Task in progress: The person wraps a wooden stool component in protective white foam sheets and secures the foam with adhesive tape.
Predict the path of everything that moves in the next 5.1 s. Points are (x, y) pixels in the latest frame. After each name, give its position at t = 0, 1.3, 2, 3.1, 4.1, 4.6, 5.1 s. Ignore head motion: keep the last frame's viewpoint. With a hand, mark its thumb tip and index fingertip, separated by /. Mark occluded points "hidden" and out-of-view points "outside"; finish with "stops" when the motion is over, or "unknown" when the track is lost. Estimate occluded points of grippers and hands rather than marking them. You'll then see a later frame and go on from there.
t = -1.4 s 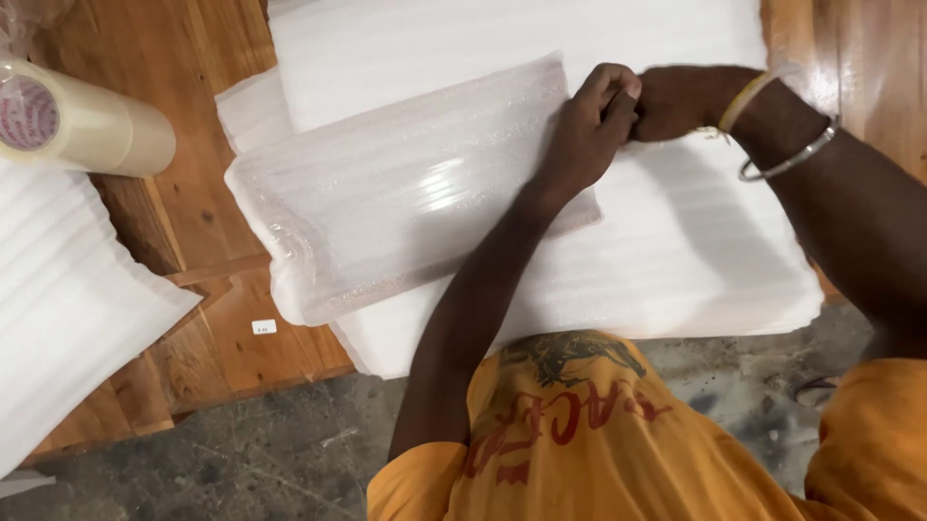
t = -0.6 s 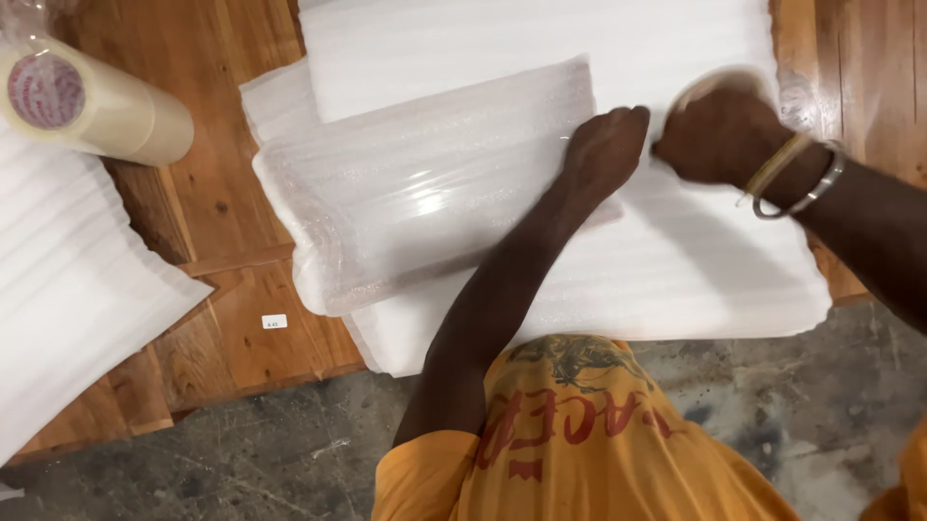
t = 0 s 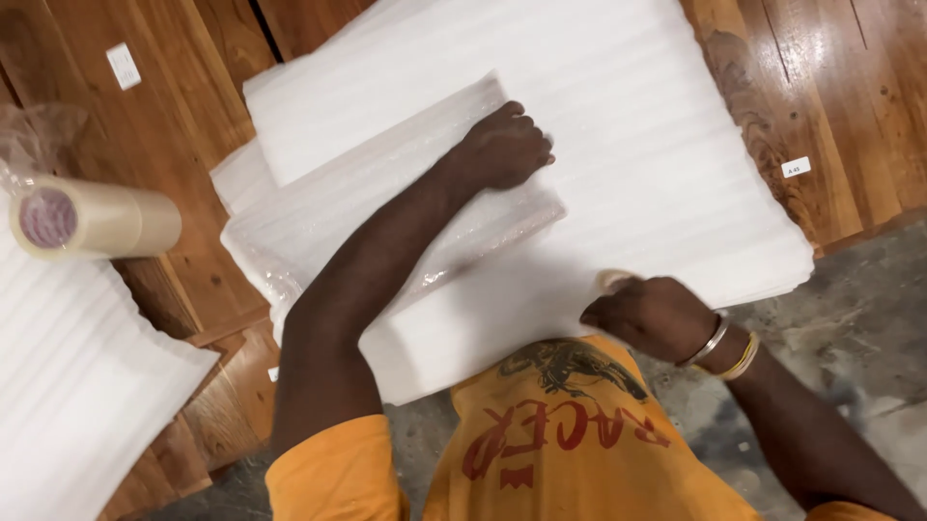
foam-wrapped package: (391, 210) (371, 251) (364, 239) (631, 156) (675, 159) (603, 143) (603, 143)
clear tape roll: (620, 287) (649, 465) stops
white foam sheet: (579, 181) (579, 181) (579, 181) (579, 181) (579, 181) (579, 181) (285, 264)
left hand: (553, 156)/(538, 150) (290, 325)/(248, 314) (252, 294)/(265, 297) (511, 78)/(486, 99) (573, 40)/(558, 2) (453, 259)/(438, 242) (388, 364)/(347, 344)
right hand: (594, 322)/(590, 317) (603, 257)/(584, 213) (487, 168)/(524, 174) (759, 229)/(764, 220) (659, 261)/(667, 262) (619, 282)/(645, 298) (538, 344)/(544, 304)

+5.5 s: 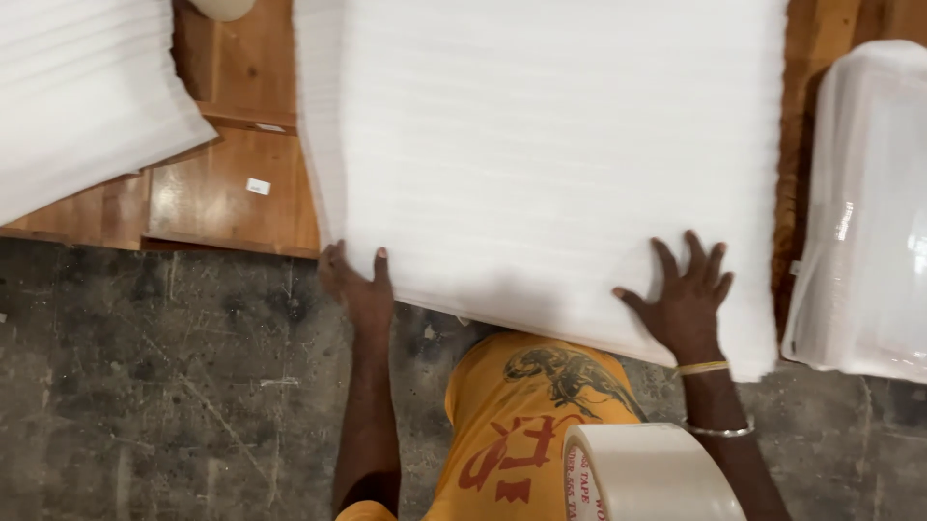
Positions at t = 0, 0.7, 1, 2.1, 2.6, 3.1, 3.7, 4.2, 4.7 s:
white foam sheet: (558, 152) (579, 181) (584, 168) (568, 96) stops
wooden stool leg frame: hidden hidden hidden hidden hidden (682, 194) (617, 176) (595, 176) (591, 150)
left hand: (385, 253)/(340, 243) (405, 133)/(388, 129) (406, 113)/(381, 85) (501, 169)/(480, 125) (503, 170)/(484, 127) (472, 100)/(462, 73) (482, 94)/(484, 74) (473, 109)/(453, 71) (476, 129)/(457, 95)

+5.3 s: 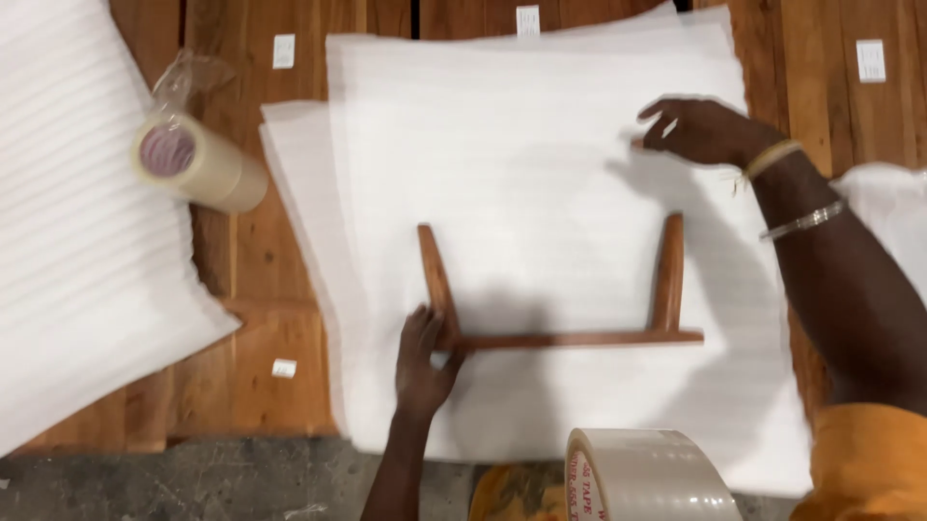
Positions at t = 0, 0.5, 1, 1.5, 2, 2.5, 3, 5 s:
white foam sheet: (558, 253) (558, 253) (558, 253) (558, 253) (558, 253) (558, 253) (583, 365) (574, 282)
wooden stool leg frame: (568, 340) (524, 388) (518, 363) (549, 360) (579, 300) (481, 299) (477, 299) (541, 412)
left hand: (465, 351)/(439, 318) (430, 382)/(404, 347) (429, 362)/(398, 323) (449, 364)/(420, 326) (475, 320)/(442, 287) (459, 313)/(439, 287) (461, 313)/(440, 290) (566, 450)/(553, 426)

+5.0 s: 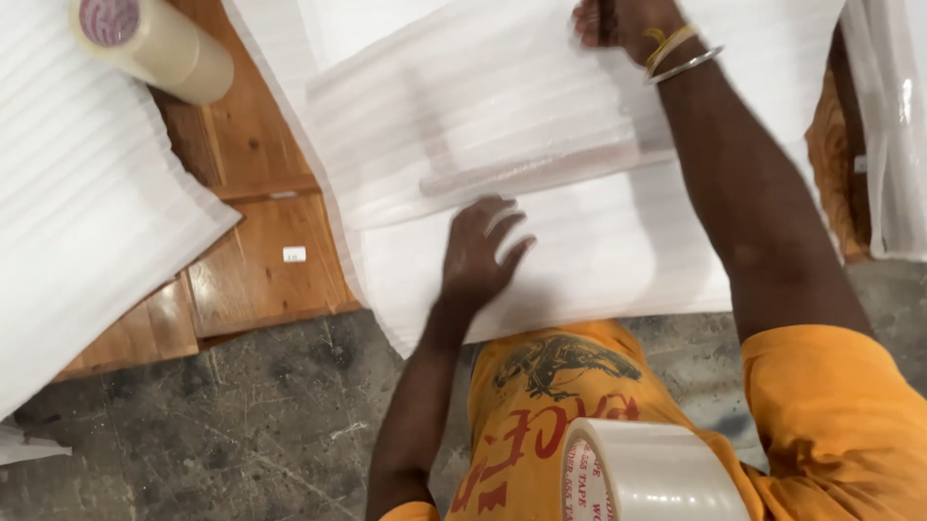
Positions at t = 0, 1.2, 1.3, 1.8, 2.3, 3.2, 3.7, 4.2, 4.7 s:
white foam sheet: (543, 101) (509, 104) (507, 90) (482, 50) (483, 15) (495, 66) (520, 92) stops
wooden stool leg frame: hidden hidden hidden outside outside outside (521, 19) (514, 5) (505, 4)
left hand: (534, 239)/(519, 218) (378, 146)/(353, 110) (374, 149)/(349, 111) (366, 144)/(345, 106) (366, 144)/(351, 106) (382, 152)/(362, 114) (307, 120)/(349, 90) (394, 96)/(370, 89) (387, 99)/(379, 109)
right hand: outside/(593, 7) (623, 75)/(640, 68) (622, 63)/(640, 54) outside outside outside (679, 110)/(695, 90) (649, 68)/(682, 2) (646, 65)/(659, 46)

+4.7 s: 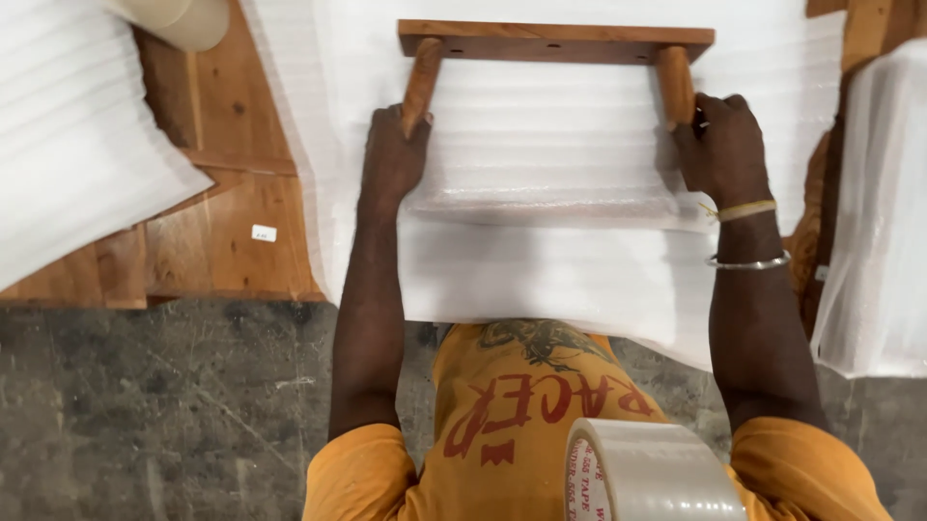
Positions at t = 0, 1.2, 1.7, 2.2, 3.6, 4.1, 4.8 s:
white foam sheet: (558, 123) (558, 123) (558, 123) (558, 123) hidden (541, 107) (561, 107)
wooden stool leg frame: (556, 41) (545, 50) (551, 46) (558, 56) (532, 78) (554, 59) (595, 64)
left hand: (429, 109)/(415, 115) (419, 157)/(407, 151) (424, 143)/(407, 133) (429, 147)/(418, 137) (394, 194)/(374, 172) (413, 178)/(398, 155) (462, 180)/(437, 162)
right hand: (677, 127)/(691, 111) (684, 128)/(694, 143) (683, 131)/(696, 145) (680, 138)/(704, 143) unknown

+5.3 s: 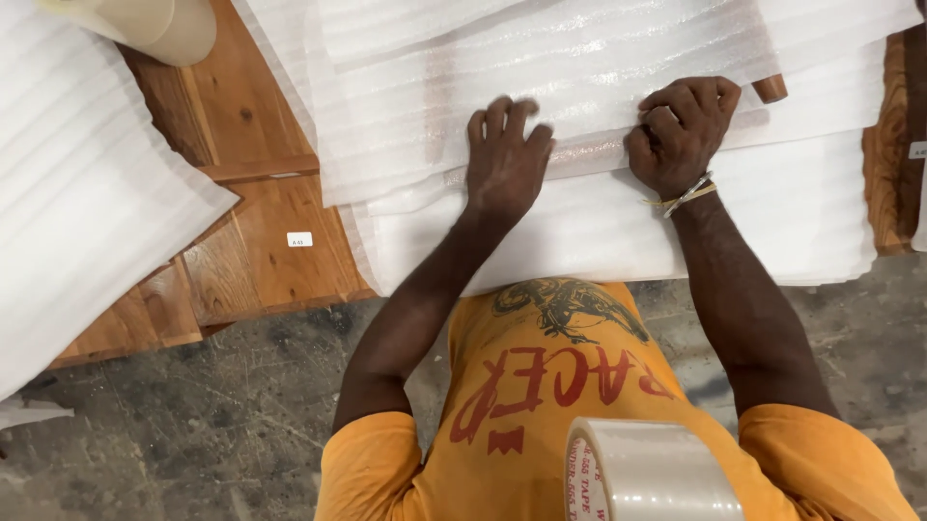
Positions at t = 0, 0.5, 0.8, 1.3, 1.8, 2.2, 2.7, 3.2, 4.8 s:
white foam sheet: (579, 80) (593, 71) (603, 39) (619, 37) outside (584, 53) (571, 58) (587, 94) hidden
wooden stool leg frame: (594, 22) (594, 22) (740, 43) outside (714, 54) (700, 181) (664, 172) outside (372, 164)
left hand: (549, 153)/(544, 130) (571, 119)/(571, 78) (573, 3)/outside outside outside (504, 59)/(457, 16) (473, 59)/(460, 51) (308, 93)/(367, 73) (375, 277)/(380, 281)
right hand: (646, 123)/(651, 129) (655, 109)/(657, 109) (738, 54)/(778, 22) (718, 35)/(763, 35) (861, 162)/(895, 144) (806, 239)/(811, 239) (792, 227)/(810, 224) (787, 107)/(803, 113) unknown

